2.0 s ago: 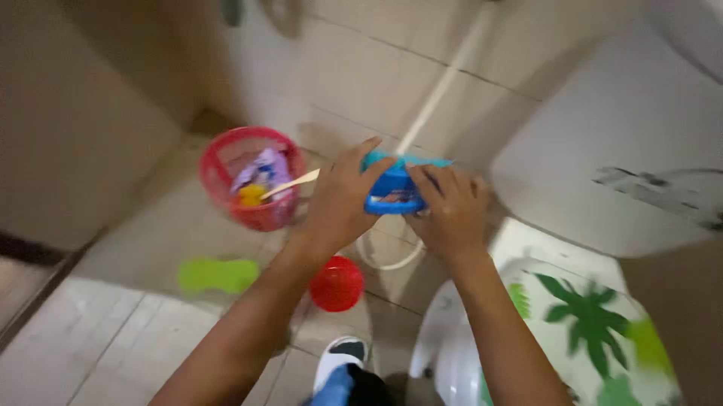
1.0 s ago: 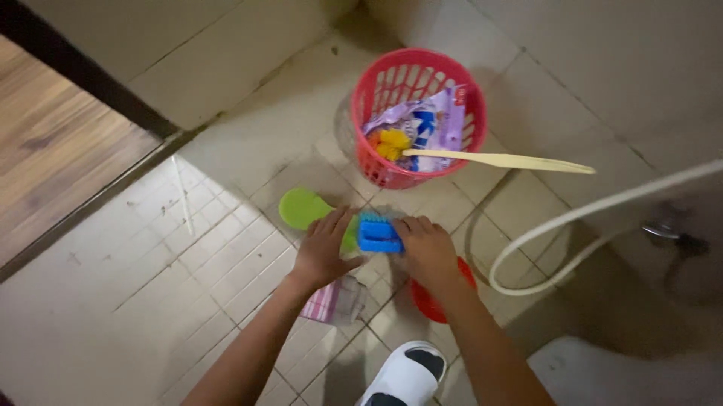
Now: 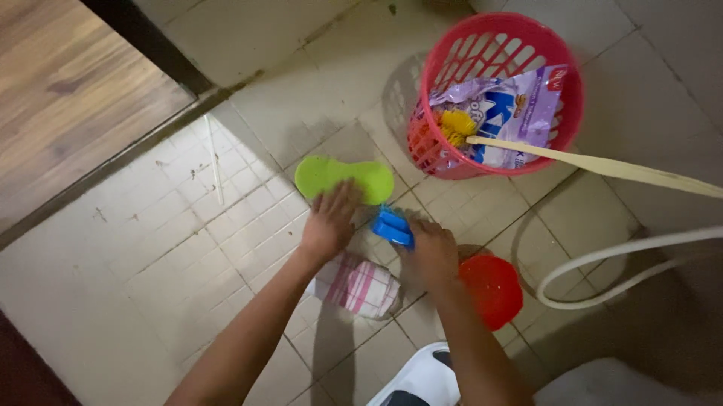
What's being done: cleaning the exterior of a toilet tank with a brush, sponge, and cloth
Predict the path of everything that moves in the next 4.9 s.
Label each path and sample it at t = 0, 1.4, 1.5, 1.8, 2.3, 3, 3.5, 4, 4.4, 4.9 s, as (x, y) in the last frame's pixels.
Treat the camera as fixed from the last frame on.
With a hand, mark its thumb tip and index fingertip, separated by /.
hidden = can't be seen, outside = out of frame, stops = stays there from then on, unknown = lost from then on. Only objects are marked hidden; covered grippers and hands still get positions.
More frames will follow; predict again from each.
blue scrub brush: (394, 229) (402, 252) stops
green sponge: (343, 180) (372, 243) (376, 241) (410, 246) (698, 369) hidden outside hidden outside outside
left hand: (353, 228)/(359, 188) (359, 267)/(361, 214) (361, 260)/(362, 214) (388, 258)/(394, 216) (582, 335)/(668, 283) unknown
right hand: (395, 245)/(411, 219) (396, 266)/(400, 214) (397, 264)/(401, 212) (426, 271)/(435, 220) (619, 358)/(722, 321) outside outside unknown

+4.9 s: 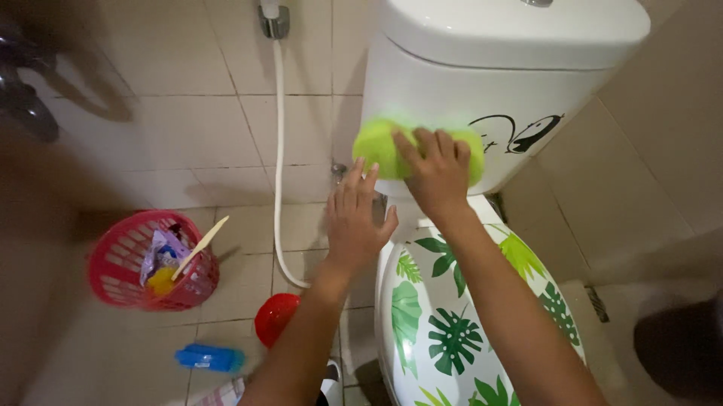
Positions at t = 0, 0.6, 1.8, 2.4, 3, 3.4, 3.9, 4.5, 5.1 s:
green sponge: (418, 152) (428, 126) (448, 150) (475, 105) (444, 206) (458, 211) (460, 213) (442, 197) (436, 143)
left hand: (391, 211)/(372, 165) (380, 206)/(367, 163) (392, 208)/(384, 167) (404, 210)/(401, 169) (414, 226)/(425, 185) (431, 237)/(435, 193) (434, 241)/(443, 188) (419, 222)/(421, 180) (404, 206)/(390, 165)
right hand: (411, 161)/(396, 132) (423, 134)/(414, 98) (449, 162)/(432, 133) (465, 135)/(464, 82) (429, 227)/(424, 194) (434, 232)/(452, 197) (437, 234)/(470, 195) (452, 225)/(466, 183) (467, 155)/(462, 124)

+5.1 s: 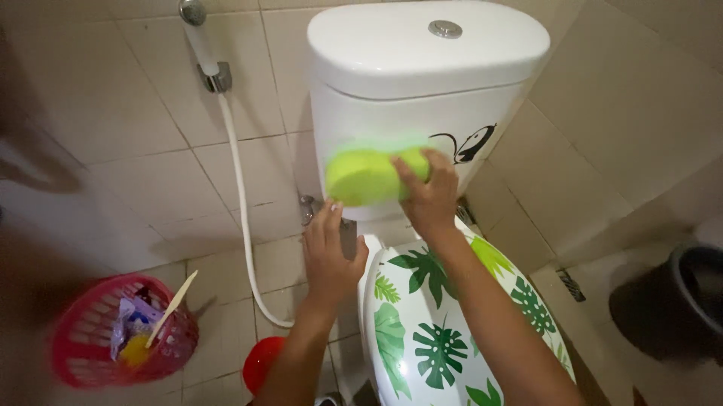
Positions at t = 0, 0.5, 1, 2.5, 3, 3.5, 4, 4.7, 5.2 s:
green sponge: (381, 175) (388, 175) (373, 203) (379, 221) (384, 208) (388, 220) (390, 213) (392, 207) (390, 206)
left hand: (359, 239)/(338, 204) (358, 238)/(344, 206) (358, 237)/(345, 209) (372, 244)/(359, 209) (367, 233)/(358, 198) (371, 247)/(363, 209) (373, 237)/(359, 202) (374, 229)/(357, 197) (370, 224)/(346, 195)
right hand: (412, 180)/(399, 155) (419, 190)/(403, 157) (403, 209)/(384, 182) (397, 256)/(409, 212) (403, 245)/(429, 207) (404, 241)/(421, 213) (409, 233)/(425, 203) (411, 226)/(439, 195) (409, 227)/(434, 197)

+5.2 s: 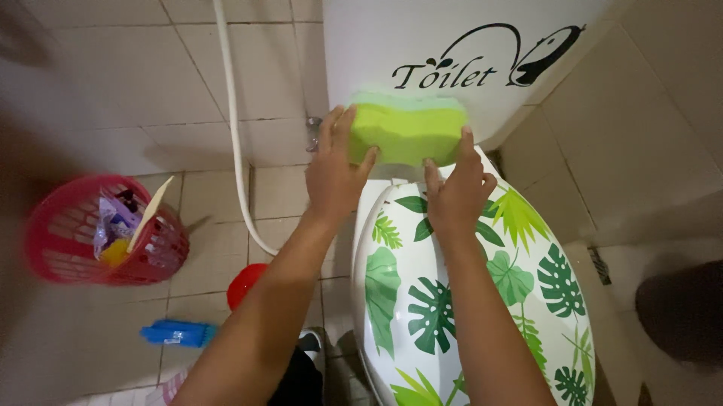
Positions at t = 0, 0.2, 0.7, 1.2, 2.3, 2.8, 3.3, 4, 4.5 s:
green sponge: (407, 133) (405, 153) (409, 149) (415, 144) (411, 147) (413, 138) (412, 143) (439, 125) (476, 63)
left hand: (376, 151)/(352, 106) (376, 170)/(360, 129) (376, 166)/(363, 121) (385, 158)/(371, 113) (381, 161)/(364, 119) (382, 150)/(367, 108) (385, 158)/(363, 118) (396, 149)/(378, 107) (402, 147)/(383, 98)
right hand: (425, 167)/(467, 131) (423, 176)/(460, 142) (426, 171)/(462, 136) (435, 168)/(472, 133) (438, 168)/(470, 133) (436, 165)/(472, 132) (439, 166)/(473, 131) (431, 144)/(416, 108) (471, 91)/(466, 25)

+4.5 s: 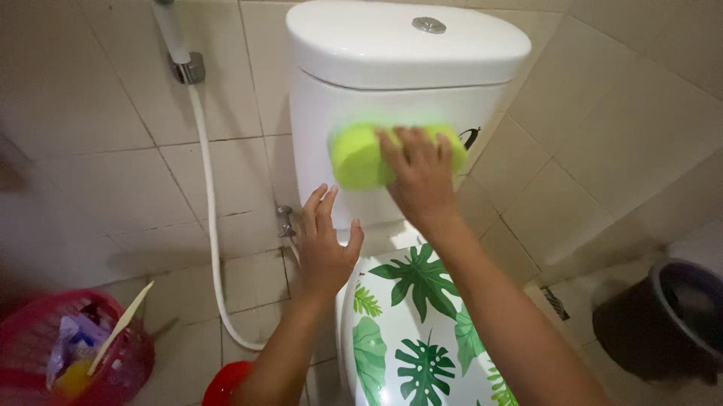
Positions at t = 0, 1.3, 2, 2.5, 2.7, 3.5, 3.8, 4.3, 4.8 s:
green sponge: (396, 155) (402, 166) (415, 162) (422, 147) (438, 122) (439, 116) (401, 183) (425, 123) (392, 209)
left hand: (355, 224)/(332, 190) (350, 229)/(339, 195) (357, 233)/(346, 202) (361, 237)/(355, 208) (362, 235)/(354, 206) (360, 235)/(352, 206) stops
right hand: (399, 173)/(382, 132) (406, 184)/(389, 146) (416, 171)/(407, 139) (424, 155)/(413, 121) (433, 144)/(431, 99) (434, 126)/(428, 83) (403, 190)/(391, 165) (427, 130)/(414, 96) (389, 215)/(376, 192)

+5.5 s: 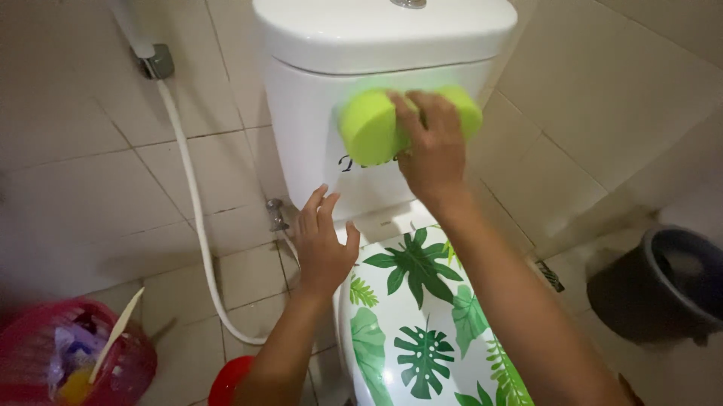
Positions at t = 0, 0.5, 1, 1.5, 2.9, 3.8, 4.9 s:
green sponge: (409, 124) (401, 115) (387, 184) (394, 131) (364, 212) stops
left hand: (348, 224)/(334, 195) (347, 225)/(329, 194) (341, 225)/(327, 195) (343, 223)/(326, 189) (343, 238)/(333, 197) (344, 226)/(320, 190) (342, 222)/(314, 195)
right hand: (409, 130)/(393, 90) (404, 140)/(401, 91) (386, 198)/(363, 161) (389, 157)/(392, 112) (364, 235)/(389, 185) (388, 216)/(409, 188) (389, 216)/(403, 186)

